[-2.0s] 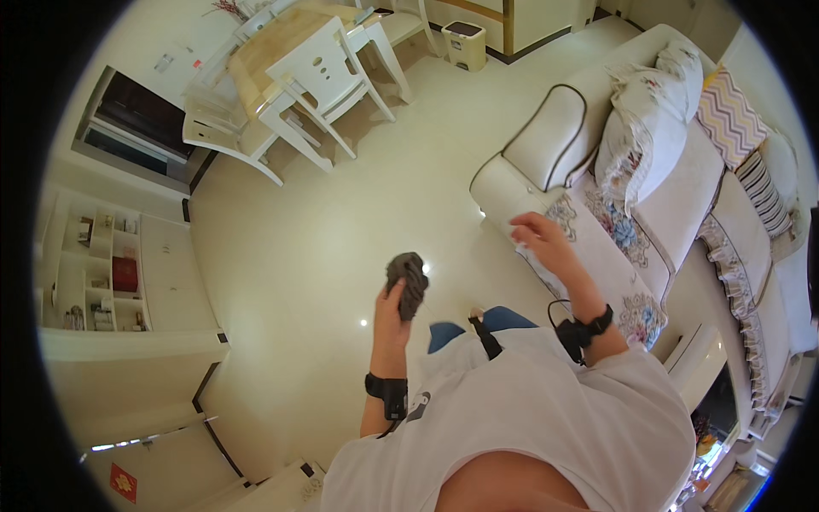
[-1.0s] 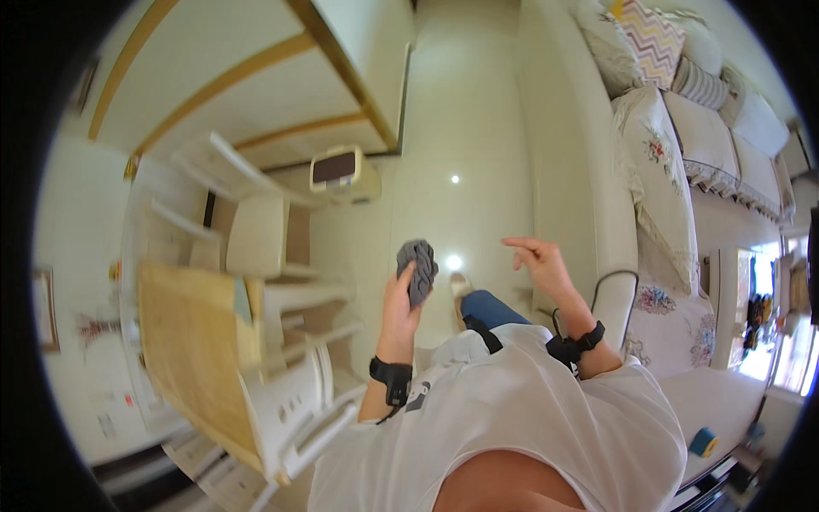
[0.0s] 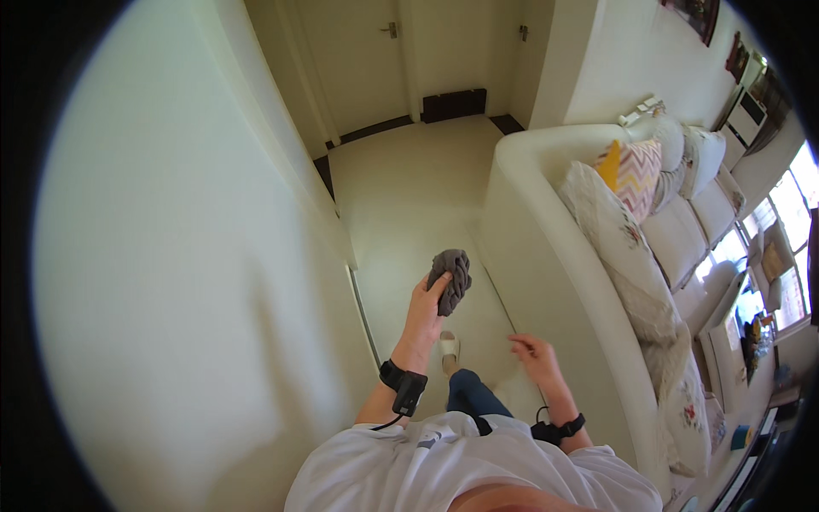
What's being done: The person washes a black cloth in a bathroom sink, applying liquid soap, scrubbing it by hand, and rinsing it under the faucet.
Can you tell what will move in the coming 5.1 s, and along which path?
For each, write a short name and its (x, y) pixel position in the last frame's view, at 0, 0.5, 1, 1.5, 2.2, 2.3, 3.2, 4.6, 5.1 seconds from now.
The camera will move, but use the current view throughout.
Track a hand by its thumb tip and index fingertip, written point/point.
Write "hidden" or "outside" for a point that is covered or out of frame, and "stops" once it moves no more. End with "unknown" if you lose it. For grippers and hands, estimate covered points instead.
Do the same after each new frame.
dark gray cloth: (450, 279) (366, 169) (372, 76) (387, 38) (396, 48) (397, 52) (383, 56) (440, 47) (449, 49)
white door with red and gold decoration: (358, 58) (358, 58) (358, 58) (358, 58) (357, 36) (354, 44) (306, 60) hidden hidden
left hand: (445, 273)/(451, 269) (364, 165)/(367, 166) (371, 73)/(375, 74) (387, 35)/(389, 37) (394, 48)/(394, 48) (393, 52)/(395, 51) (379, 56)/(378, 57) (440, 42)/(441, 47) (449, 45)/(451, 48)
right hand: (519, 346)/(514, 339) (432, 146)/(430, 146) (438, 81)/(437, 79) (437, 39)/(437, 39) outside outside (379, 30)/(376, 31) (446, 45)/(446, 46) (458, 39)/(458, 41)

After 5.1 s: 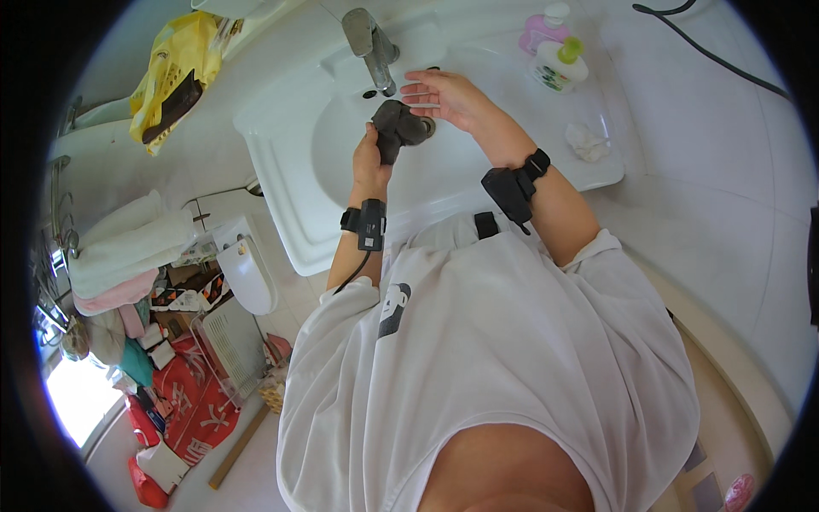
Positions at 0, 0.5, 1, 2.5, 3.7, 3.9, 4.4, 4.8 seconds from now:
dark gray cloth: (398, 128) (401, 115) (407, 115) (414, 113) (424, 114) (422, 130) (466, 126) (439, 119)
left hand: (370, 123)/(389, 118) (376, 112)/(391, 107) (383, 110)/(397, 107) (405, 107)/(408, 111) (420, 107)/(418, 117) (400, 121)/(398, 128) (451, 162)/(438, 134) (424, 120)/(438, 121)
right hand: (420, 73)/(408, 78) (367, 43)/(369, 36) (377, 33)/(368, 24) (421, 89)/(409, 95) (427, 104)/(417, 109) (429, 104)/(420, 111) (479, 102)/(468, 105) (447, 95)/(437, 98)

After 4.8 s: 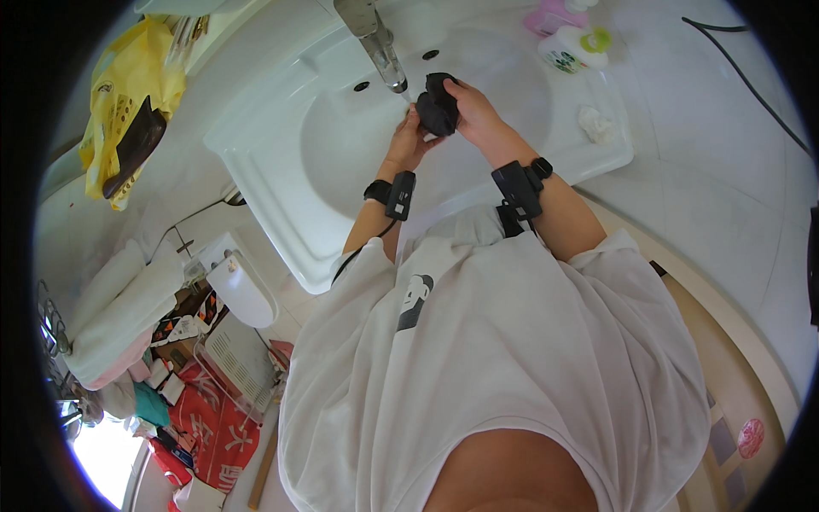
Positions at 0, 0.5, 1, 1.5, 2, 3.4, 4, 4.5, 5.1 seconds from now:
dark gray cloth: (438, 106) (401, 112) (414, 92) (426, 104) (399, 107) (384, 121) (410, 127) (423, 136) (473, 124)
left hand: (419, 109)/(433, 107) (387, 95)/(383, 95) (404, 92)/(402, 81) (430, 104)/(419, 79) (355, 108)/(364, 107) (361, 113)/(369, 106) (423, 124)/(417, 114) (410, 106)/(420, 120) (441, 131)/(433, 127)
right hand: (449, 81)/(435, 84) (402, 88)/(388, 98) (411, 79)/(398, 84) (423, 78)/(406, 87) (424, 79)/(415, 95) (380, 74)/(370, 38) (406, 162)/(406, 160) (430, 155)/(437, 148) (477, 123)/(487, 115)

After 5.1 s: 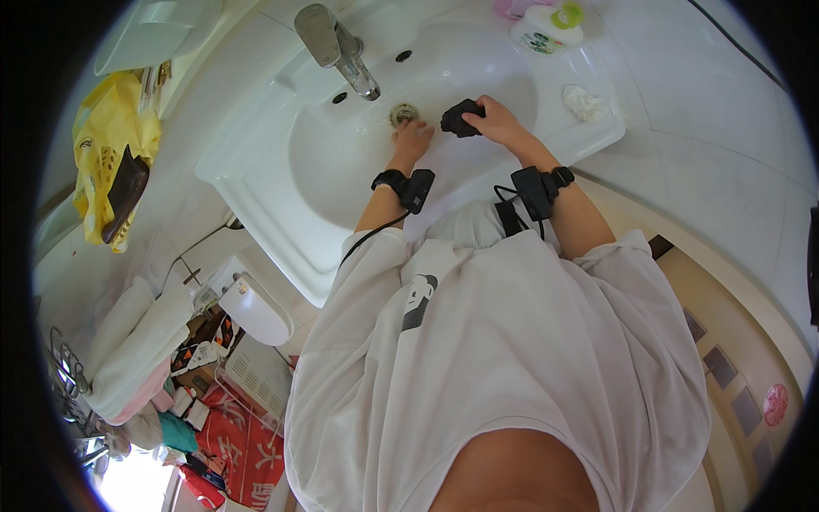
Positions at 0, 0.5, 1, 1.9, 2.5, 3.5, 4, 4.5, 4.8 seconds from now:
dark gray cloth: (462, 118) (454, 112) (437, 130) (546, 45) (529, 53) (361, 155) (371, 160) (388, 151) (389, 149)
white soap bottle with green pump: (546, 29) (546, 29) (546, 29) (546, 29) (546, 29) (408, 129) (422, 115) (531, 34) (539, 29)
left hand: (432, 129)/(424, 125) (430, 121)/(425, 110) (428, 121)/(425, 120) (536, 35)/(545, 33) (511, 43)/(521, 37) (343, 167)/(350, 151) (350, 174)/(355, 158) (367, 162)/(376, 146) (369, 162)/(374, 142)
right hand: (465, 116)/(475, 108) (447, 109)/(452, 101) (478, 79)/(475, 68) (578, 37)/(565, 3) (586, 33)/outside (443, 139)/(416, 111) (449, 130)/(440, 97) (524, 62)/(542, 35) (531, 49)/(548, 25)

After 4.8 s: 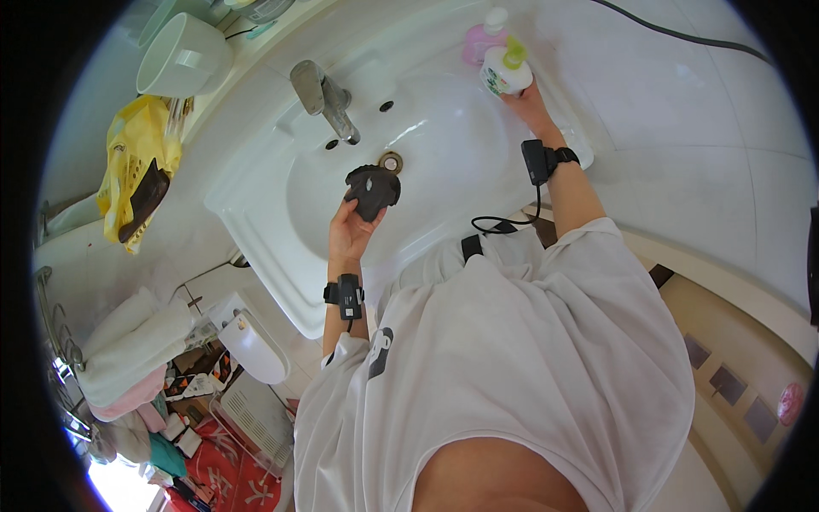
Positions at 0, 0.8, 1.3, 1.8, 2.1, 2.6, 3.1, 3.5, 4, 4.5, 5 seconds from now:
dark gray cloth: (372, 191) (387, 174) (374, 182) (386, 178) (382, 185) (383, 185) (361, 184) (367, 190) (384, 176) (409, 192) (411, 170)
left hand: (354, 201)/(360, 185) (364, 185)/(372, 167) (359, 185)/(346, 186) (379, 159)/(375, 170) (362, 161)/(361, 171) (371, 187)/(374, 180) (351, 186)/(344, 179) (349, 193)/(348, 180) (350, 195)/(351, 183) (424, 188)/(412, 185) (418, 179)/(406, 151)
right hand: (500, 92)/(514, 67) (455, 125)/(446, 120) (390, 164)/(380, 168) (390, 166)/(374, 170) (391, 167)/(377, 172) (383, 170)/(374, 173) (377, 201)/(374, 191) (383, 173)/(381, 173) (395, 159)/(391, 159) (407, 168)/(396, 179) (403, 157)/(389, 162)

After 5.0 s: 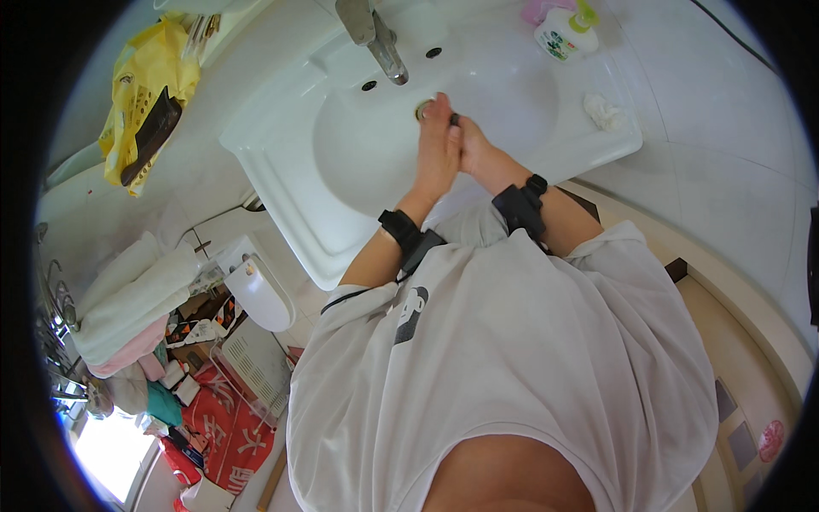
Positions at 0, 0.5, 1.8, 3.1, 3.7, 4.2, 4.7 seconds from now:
dark gray cloth: (454, 122) (456, 109) (409, 101) (407, 97) (428, 78) (436, 92) (406, 98)
left hand: (463, 131)/(453, 100) (340, 59)/(369, 58) (349, 21)/(377, 40) (382, 82)/(399, 79) (427, 81)/(420, 63) (435, 83)/(426, 65) (366, 102)/(369, 98)
right hand: (445, 107)/(429, 111) (476, 90)/(457, 95) (439, 65)/(412, 74) (416, 62)/(402, 73) (429, 58)/(415, 69) (430, 62)/(416, 70) (433, 53)/(413, 59)

